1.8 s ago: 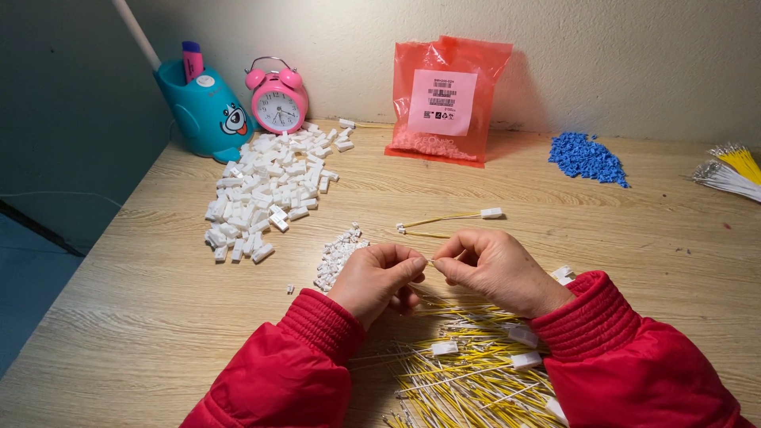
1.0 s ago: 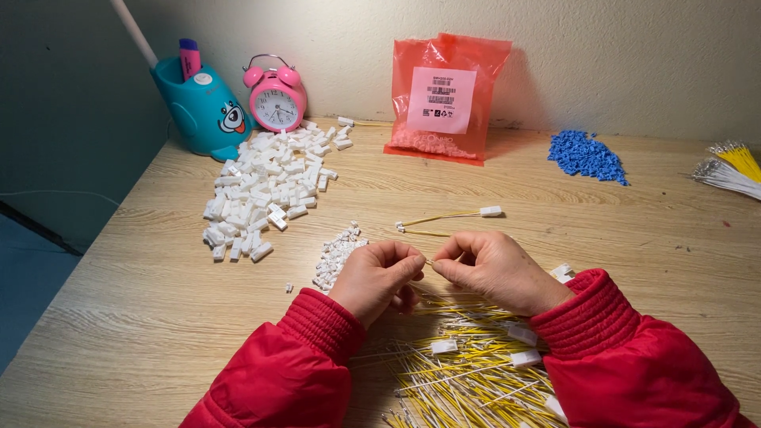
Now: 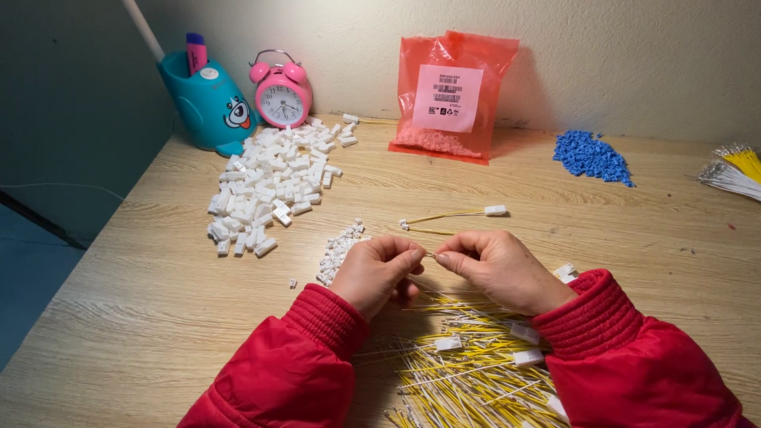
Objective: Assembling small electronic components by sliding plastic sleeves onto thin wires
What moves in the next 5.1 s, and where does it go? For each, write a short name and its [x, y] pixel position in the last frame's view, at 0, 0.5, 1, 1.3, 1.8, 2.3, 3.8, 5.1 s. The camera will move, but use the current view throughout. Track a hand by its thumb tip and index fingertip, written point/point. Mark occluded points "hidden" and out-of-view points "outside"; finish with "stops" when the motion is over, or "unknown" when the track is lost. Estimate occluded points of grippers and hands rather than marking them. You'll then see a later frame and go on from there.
left hand: [423, 252]/[423, 255] [428, 256]/[428, 259] [429, 260]/[427, 261] [428, 261]/[428, 262] [428, 260]/[429, 258] [350, 218]/[354, 210] [412, 250]/[418, 242] [423, 253]/[426, 246]

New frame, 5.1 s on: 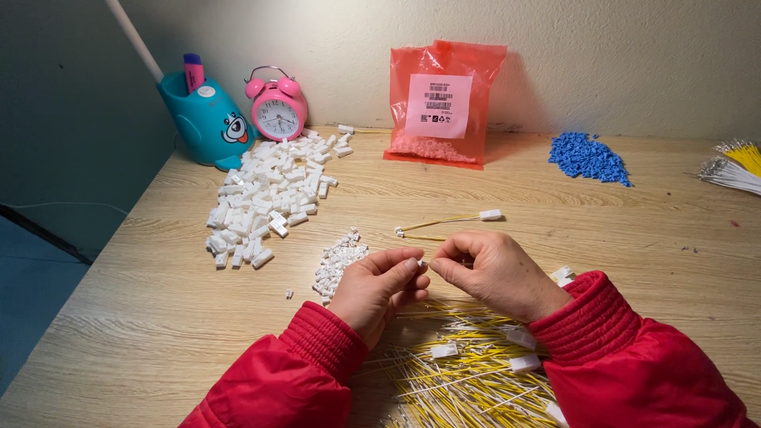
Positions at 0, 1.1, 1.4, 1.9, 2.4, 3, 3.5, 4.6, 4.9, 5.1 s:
yellow and white wire pair with white plug: [400, 358] [400, 358] [400, 358] [400, 358] [400, 358] [400, 358] [408, 360] [466, 273] [451, 289] [454, 299]
left hand: [417, 261]/[421, 254] [419, 265]/[416, 249] [420, 261]/[414, 241] [421, 263]/[411, 243] [411, 257]/[401, 240] [420, 277]/[430, 266] [427, 267]/[441, 283] [428, 277]/[430, 277] [418, 286]/[420, 290] [415, 286]/[418, 288]
right hand: [438, 267]/[436, 268] [437, 267]/[437, 272] [437, 266]/[435, 272] [436, 267]/[437, 271] [443, 257]/[432, 258] [449, 330]/[448, 328] [452, 355]/[457, 344] [548, 269]/[538, 262] [520, 288]/[512, 281] [527, 303]/[516, 291]

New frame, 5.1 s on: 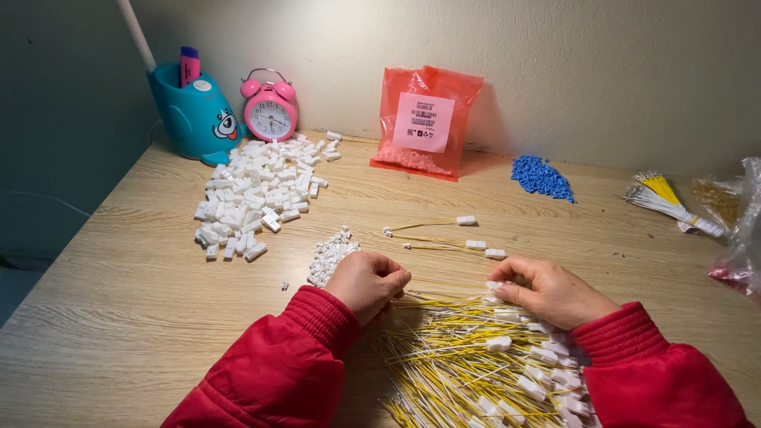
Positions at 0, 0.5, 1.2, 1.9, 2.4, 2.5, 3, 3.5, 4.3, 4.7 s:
yellow and white wire pair with white plug: [440, 290] [415, 266] [418, 264] [417, 261] [416, 256] [416, 256] [418, 258] stops
left hand: [404, 279]/[405, 282] [408, 268]/[410, 268] [409, 262]/[408, 263] [409, 261]/[409, 260] [406, 257]/[409, 265] [409, 257]/[410, 265] [412, 262]/[412, 260] [417, 265]/[417, 265] [340, 221]/[346, 230] [339, 219]/[335, 224]
right hand: [500, 294]/[490, 285] [422, 269]/[420, 272] [430, 267]/[427, 270] [424, 268]/[421, 269] [421, 260]/[417, 261] [422, 260]/[418, 261] [424, 259]/[421, 264] [427, 265]/[424, 272] [430, 263]/[426, 268] [431, 263]/[428, 267]

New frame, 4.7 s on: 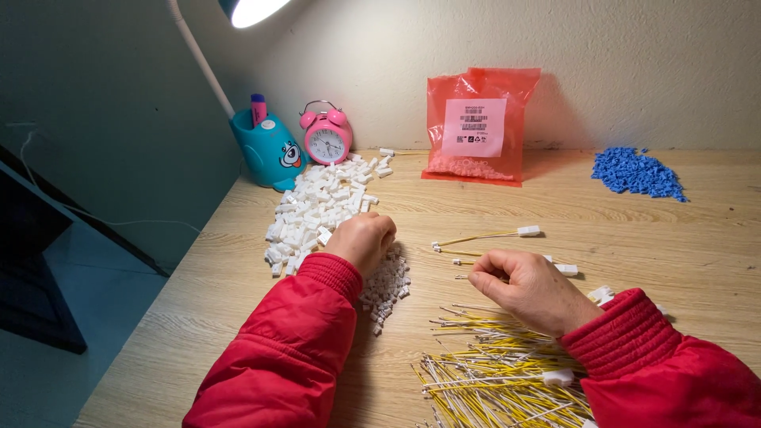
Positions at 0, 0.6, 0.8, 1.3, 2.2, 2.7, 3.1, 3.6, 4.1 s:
left hand: [388, 234]/[385, 239] [459, 290]/[453, 273] [463, 294]/[457, 277] [453, 283]/[455, 273] [452, 283]/[447, 269] stops

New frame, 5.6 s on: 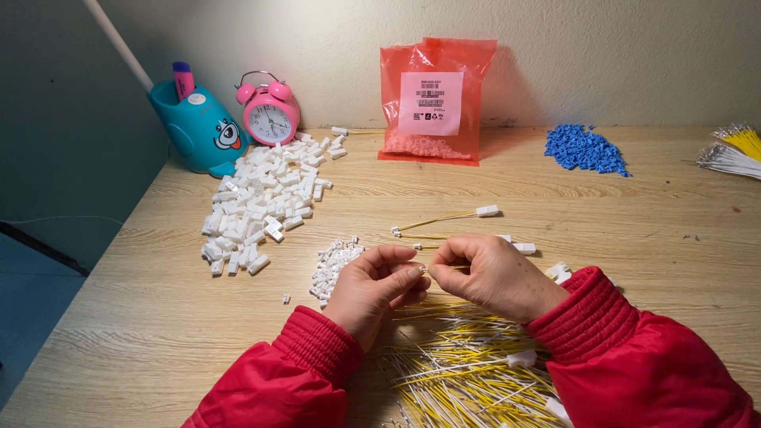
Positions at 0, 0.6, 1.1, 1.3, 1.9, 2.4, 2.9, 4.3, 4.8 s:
yellow and white wire pair with white plug: [429, 270] [422, 270] [421, 260] [419, 264] [407, 272] [408, 273] [412, 273] [412, 276] [397, 272]
tiny white plastic connector: [423, 269] [422, 266] [415, 249] [418, 250] [420, 259] [419, 261] [419, 264] [420, 266] [417, 256]
left hand: [416, 273]/[411, 256] [419, 269]/[411, 254] [410, 259]/[405, 244] [421, 266]/[421, 254] [420, 265]/[421, 256] [415, 265]/[412, 248] [414, 267]/[413, 251] [419, 268]/[412, 251] [416, 258]/[409, 238]
right hand: [436, 272]/[439, 281] [437, 270]/[434, 274] [446, 248]/[443, 252] [442, 251]/[438, 254] [434, 260]/[427, 259] [436, 263]/[431, 262] [441, 266]/[435, 264] [433, 268]/[430, 270] [432, 255]/[424, 258]

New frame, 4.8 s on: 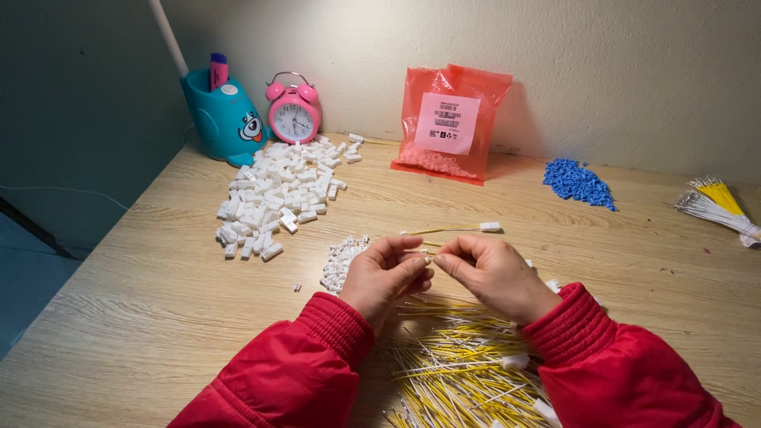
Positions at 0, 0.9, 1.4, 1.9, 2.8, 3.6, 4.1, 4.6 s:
yellow and white wire pair with white plug: [433, 258] [449, 267] stops
left hand: [425, 261]/[419, 243] [435, 295]/[440, 280] [474, 343]/[475, 303] [472, 344]/[479, 337] [436, 271]/[444, 265] [444, 265]/[440, 242] [442, 279]/[449, 280] [421, 271]/[424, 270]
right hand: [442, 258]/[434, 261] [558, 302]/[538, 297] [540, 328]/[542, 326] [516, 269]/[516, 272] [477, 274]/[467, 273] [505, 281]/[493, 260] [499, 282]/[484, 269] [509, 283]/[504, 250]

